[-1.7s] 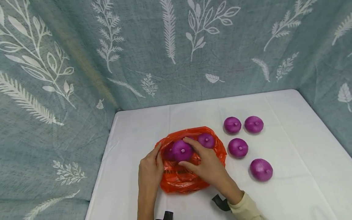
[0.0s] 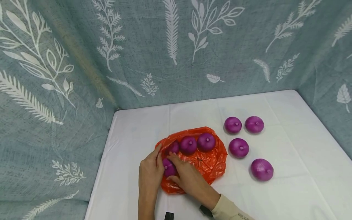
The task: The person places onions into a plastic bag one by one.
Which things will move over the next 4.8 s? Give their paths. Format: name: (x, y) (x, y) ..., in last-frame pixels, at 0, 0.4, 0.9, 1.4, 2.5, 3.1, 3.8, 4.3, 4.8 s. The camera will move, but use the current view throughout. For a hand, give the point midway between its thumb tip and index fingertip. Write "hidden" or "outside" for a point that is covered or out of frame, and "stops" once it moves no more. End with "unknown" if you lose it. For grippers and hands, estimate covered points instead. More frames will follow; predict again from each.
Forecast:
purple onion: (262, 170) (262, 170) (262, 170) (262, 170) (262, 170) (262, 170) (262, 170) (250, 165) (247, 167)
right hand: (161, 163) (162, 162) (167, 157) (191, 137) (261, 153) (263, 169) (254, 168) (255, 167) (239, 166)

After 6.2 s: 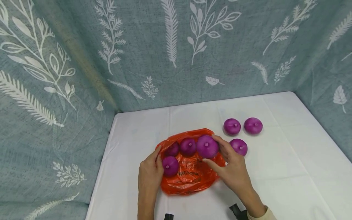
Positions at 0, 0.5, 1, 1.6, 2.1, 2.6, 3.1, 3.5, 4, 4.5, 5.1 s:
purple onion: (208, 147) (193, 154) (188, 160) stops
right hand: (201, 147) (186, 153) (181, 159) (181, 160) (180, 160) (182, 157) (205, 137) (228, 124) (257, 117) (254, 120) (247, 123)

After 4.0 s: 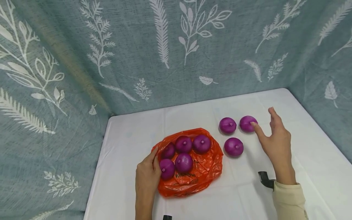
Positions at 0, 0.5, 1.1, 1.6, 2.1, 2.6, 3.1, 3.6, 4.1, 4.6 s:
purple onion: (248, 124) (248, 124) (248, 124) (249, 124) (250, 123) (251, 118) (246, 120) (229, 137) (213, 151) (205, 158)
right hand: (251, 116) (248, 119) (242, 122) (241, 124) (242, 124) (243, 119) (238, 122) (222, 138) (206, 151) (198, 156)

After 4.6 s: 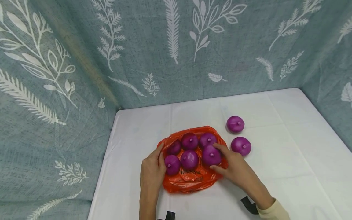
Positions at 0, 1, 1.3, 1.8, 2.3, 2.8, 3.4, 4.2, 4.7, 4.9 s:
right hand: (204, 154) (199, 156) (200, 156) (200, 155) (209, 147) (230, 138) (243, 138) (236, 145) (232, 146) (231, 145)

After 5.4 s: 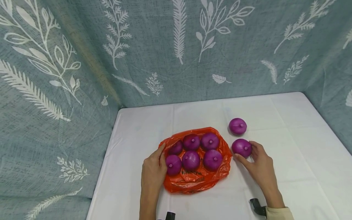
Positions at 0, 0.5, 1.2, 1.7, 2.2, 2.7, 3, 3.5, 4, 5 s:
purple onion: (241, 149) (245, 147) (236, 144) (215, 152) (195, 162) (185, 171) (183, 174) (181, 179) (180, 181) (182, 179)
right hand: (234, 147) (237, 146) (228, 143) (206, 150) (188, 159) (176, 168) (173, 172) (171, 176) (170, 177) (179, 165)

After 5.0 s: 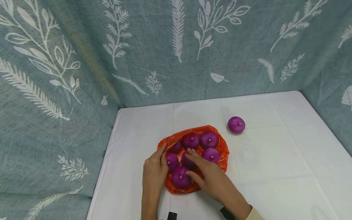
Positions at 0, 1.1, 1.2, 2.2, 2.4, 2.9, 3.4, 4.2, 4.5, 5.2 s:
purple onion: (236, 125) (236, 125) (236, 125) (236, 125) (236, 125) (236, 125) (236, 123) (233, 123) (233, 122) (231, 119)
right hand: (178, 163) (226, 126) (230, 124) (238, 119) (237, 119) (231, 122) (229, 123) (225, 122) (225, 123) (223, 120)

